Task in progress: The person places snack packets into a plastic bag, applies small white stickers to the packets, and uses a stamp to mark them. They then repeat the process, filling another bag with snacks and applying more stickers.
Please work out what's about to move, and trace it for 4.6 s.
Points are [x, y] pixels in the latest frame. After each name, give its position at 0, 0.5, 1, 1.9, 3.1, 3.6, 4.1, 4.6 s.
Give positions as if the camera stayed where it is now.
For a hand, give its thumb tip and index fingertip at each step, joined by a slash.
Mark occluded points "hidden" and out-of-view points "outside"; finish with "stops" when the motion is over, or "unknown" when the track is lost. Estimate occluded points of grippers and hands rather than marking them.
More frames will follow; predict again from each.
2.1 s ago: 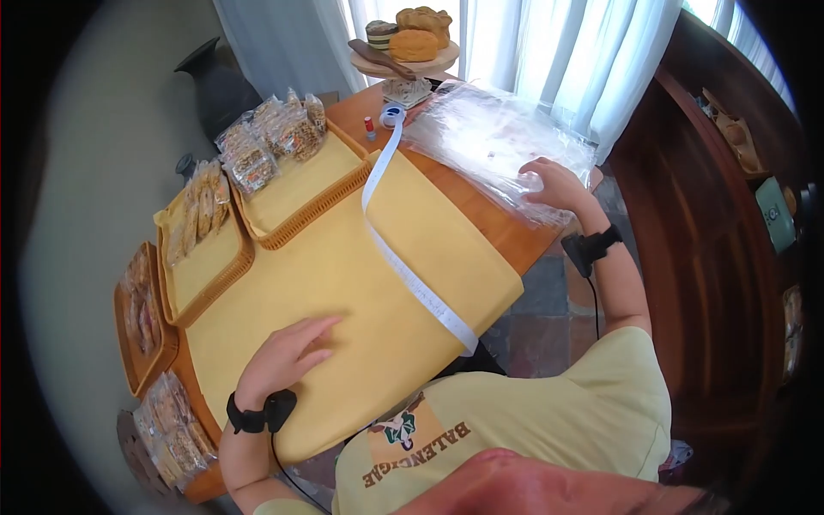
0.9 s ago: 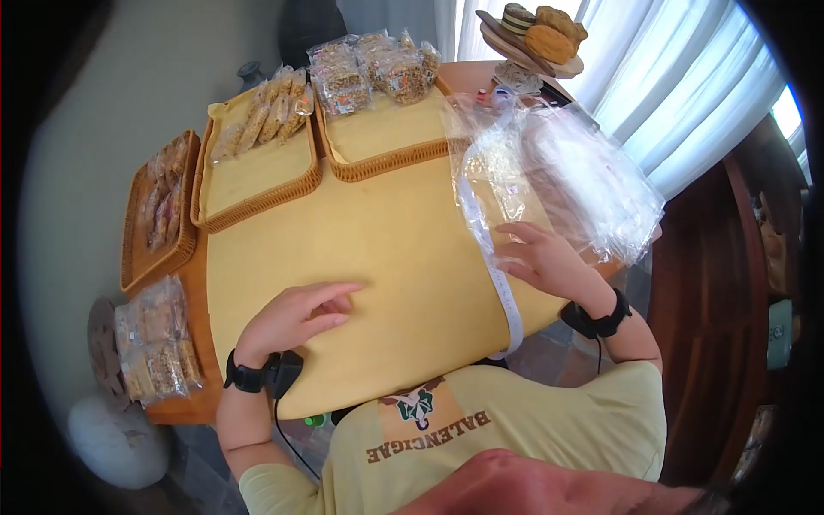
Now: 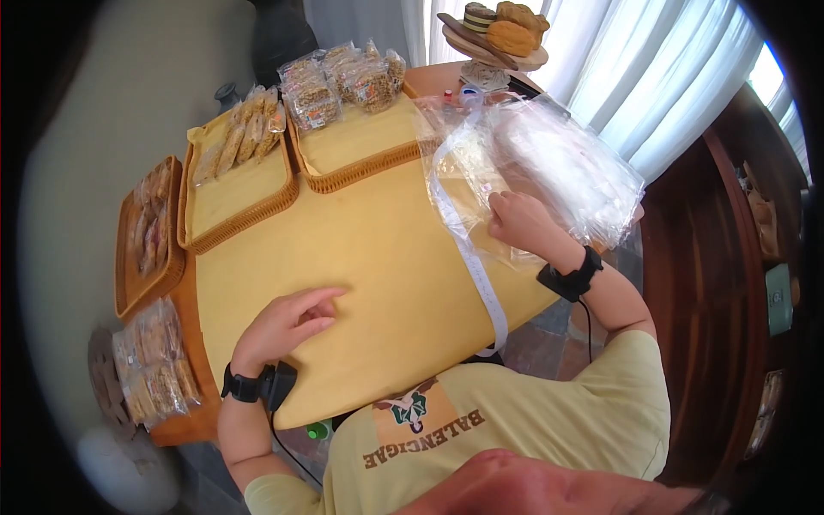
clear plastic bag with red seal strip: [470, 167] [470, 113] [370, 252] [352, 269] [322, 263] [331, 267] [347, 264] [347, 278]
clear plastic bag: [474, 174] [474, 174] [474, 174] [512, 169] [554, 167] stops
small white sticker: hidden hidden hidden [335, 326] [349, 313] [351, 317] [380, 302] [376, 314]
left hand: [330, 324]/[340, 292] [320, 305]/[318, 254] [310, 292]/[262, 226] [269, 266]/[269, 256] [279, 359]/[264, 333] [339, 348]/[340, 340] [362, 345]/[359, 343] [384, 339]/[373, 322]
right hand: [495, 220]/[500, 212] [518, 220]/[519, 211] [408, 353]/[400, 344] [575, 164]/[577, 163] [407, 353]/[378, 334] [451, 362]/[436, 350] [420, 306]/[387, 319] [406, 308]/[407, 315]

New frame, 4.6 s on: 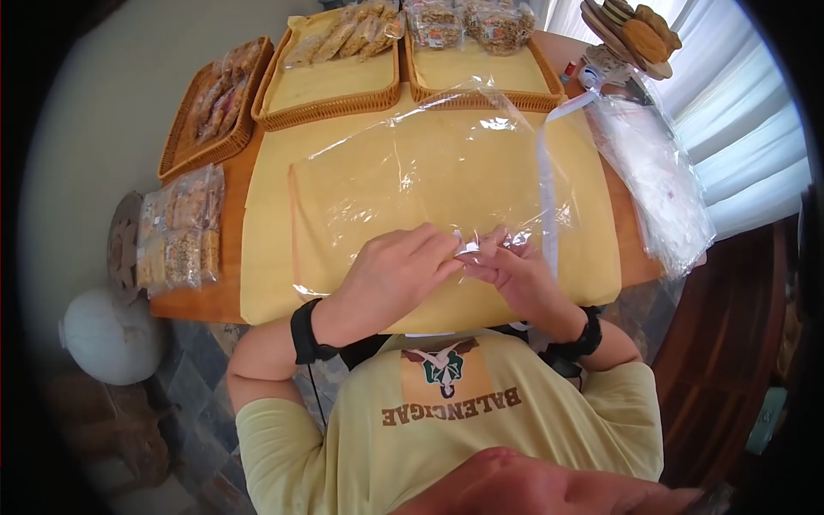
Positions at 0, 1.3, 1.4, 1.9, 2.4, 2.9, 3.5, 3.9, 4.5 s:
clear plastic bag with red seal strip: [435, 193] [464, 190] [464, 191] [460, 194] [461, 194] [460, 200] [438, 201] stops
small white sticker: [458, 238] [465, 243] [465, 244] [463, 240] [465, 243] [431, 203] [226, 299] [266, 342] [257, 337]
left hand: [453, 269]/[451, 247] [441, 271]/[456, 253] [442, 268]/[454, 256] [452, 257]/[452, 244] [450, 251]/[452, 245] [418, 201]/[415, 197] [219, 302]/[225, 300] [263, 343]/[267, 334] [254, 336]/[258, 329]
right hand: [484, 246]/[482, 253] [473, 272]/[477, 267] [473, 272]/[476, 267] [482, 268]/[484, 265] [478, 274]/[480, 269] [478, 278]/[481, 275] [502, 262]/[465, 328] [385, 354]/[342, 316] [375, 334]/[338, 300]

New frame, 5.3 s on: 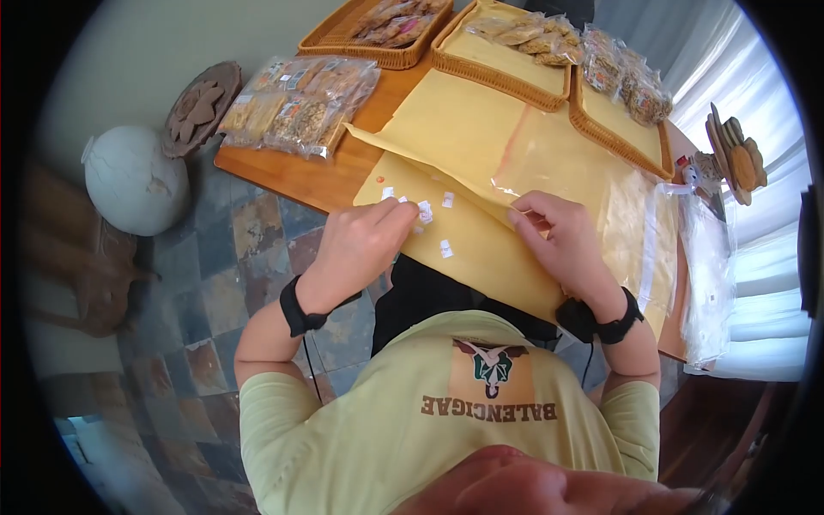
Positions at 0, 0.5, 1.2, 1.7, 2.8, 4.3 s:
clear plastic bag with red seal strip: [586, 193] [586, 193] [586, 193] [586, 193] [592, 214] [598, 218]
small white sticker: [404, 202] [430, 208] hidden hidden hidden hidden
large yellow paper sheet: [521, 167] [527, 174] [518, 168] [513, 201] [519, 207] [526, 206]
left hand: [404, 223]/[403, 219] [421, 217]/[417, 215] [419, 224]/[420, 221] [417, 263]/[421, 254] [380, 213]/[382, 212] [373, 184]/[364, 199]
right hand: [517, 213]/[520, 212] [516, 209]/[520, 211] [512, 221]/[513, 220] [529, 254]/[525, 233] [550, 256]/[551, 223] [548, 261]/[550, 223]

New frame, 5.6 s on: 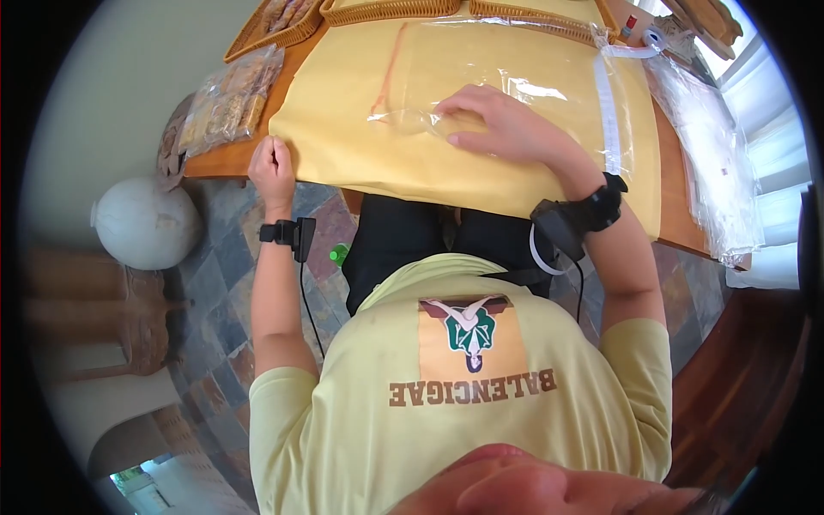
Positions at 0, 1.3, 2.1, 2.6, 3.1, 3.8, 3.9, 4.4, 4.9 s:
clear plastic bag with red seal strip: [496, 85] [517, 88] [524, 95] [515, 92] [476, 77] [467, 95] [466, 93] [480, 80] [467, 87]
bunch of white paper strips: hidden hidden hidden [416, 240] [341, 157] [364, 232] [351, 216] [342, 221] [373, 226]
left hand: [278, 138]/[278, 154] [416, 219]/[406, 218] [427, 208]/[421, 208] [402, 243]/[408, 234] [328, 163]/[329, 157] [345, 233]/[341, 228] [335, 222]/[331, 218] [326, 227]/[321, 220] [356, 233]/[353, 227]
right hand: [454, 138]/[445, 110] [447, 132]/[433, 106] [453, 126]/[443, 102] [457, 143]/[449, 113] [460, 209]/[412, 149] [462, 186]/[458, 179] [464, 180]/[456, 168] [455, 200]/[446, 169] [436, 200]/[434, 179]

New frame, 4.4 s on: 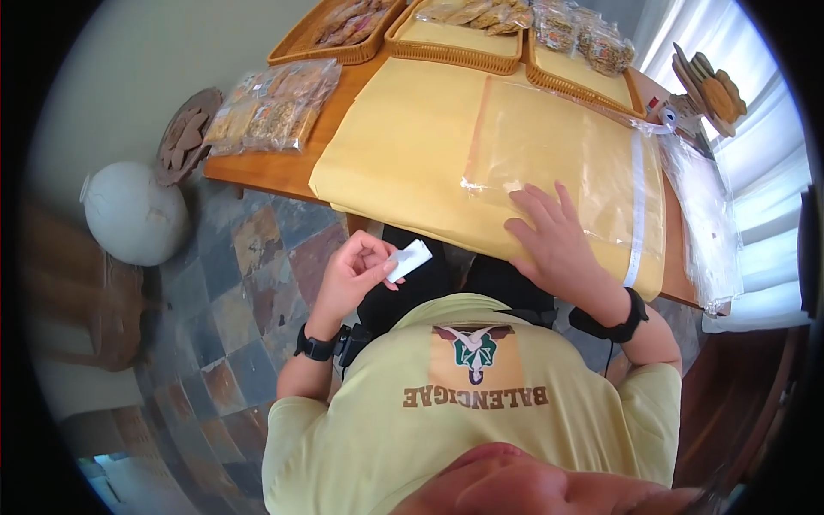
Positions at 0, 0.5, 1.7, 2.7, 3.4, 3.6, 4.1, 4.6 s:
clear plastic bag with red seal strip: [560, 157] [550, 161] [549, 160] [550, 160] [575, 136] stops
large yellow paper sheet: [492, 161] [492, 161] [492, 161] [492, 161] [500, 115] [498, 97] [512, 108] [511, 99]
bunch of white paper strips: [408, 260] [435, 269] [385, 248] [332, 188] [426, 200] [465, 189] [591, 219] [580, 222]
small pile of white paper strips: hidden hidden hidden hidden [555, 221] [555, 221] [604, 219] [597, 221]
left hand: [391, 264]/[385, 257] [416, 273]/[415, 267] [370, 248]/[363, 242] [318, 191]/[317, 189] [398, 204]/[393, 193] [452, 206]/[450, 203] [563, 238]/[573, 230] [552, 243]/[565, 228]
right hand: [518, 254]/[518, 228] [503, 252]/[506, 235] [488, 239]/[485, 233] [487, 261]/[481, 212] [544, 177]/[546, 174] [563, 149]/[564, 147] [563, 129]/[571, 133] [570, 122]/[575, 121]

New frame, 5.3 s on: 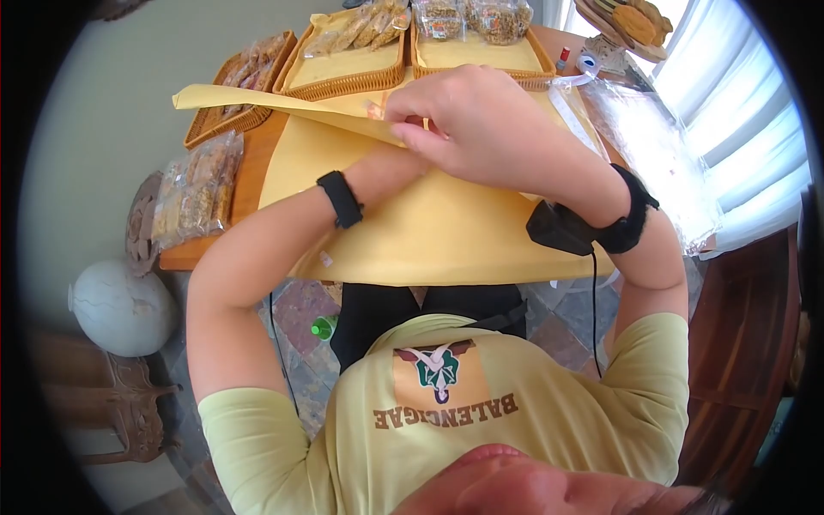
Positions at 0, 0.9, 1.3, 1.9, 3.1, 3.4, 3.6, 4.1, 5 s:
clear plastic bag with red seal strip: [430, 140] [430, 140] [464, 144] [469, 137] [492, 136] [492, 130] [480, 130] [454, 130] [451, 115]
large yellow paper sheet: [393, 106] [410, 178] [421, 186] stops
left hand: [439, 153]/[451, 141] [309, 320]/[326, 294] [311, 293]/[341, 258] [371, 195]/[388, 169] [369, 184]/[404, 159] [376, 190]/[395, 168] [373, 185]/[382, 168] [371, 211]/[379, 205] [379, 182]/[390, 152]
right hand: [408, 128]/[409, 121] [424, 294]/[398, 272] [448, 210]/[424, 179] [478, 224]/[452, 188] [442, 159]/[425, 148] [441, 168]/[413, 152] [439, 166]/[422, 155] [440, 217]/[417, 178] [435, 164]/[435, 166]

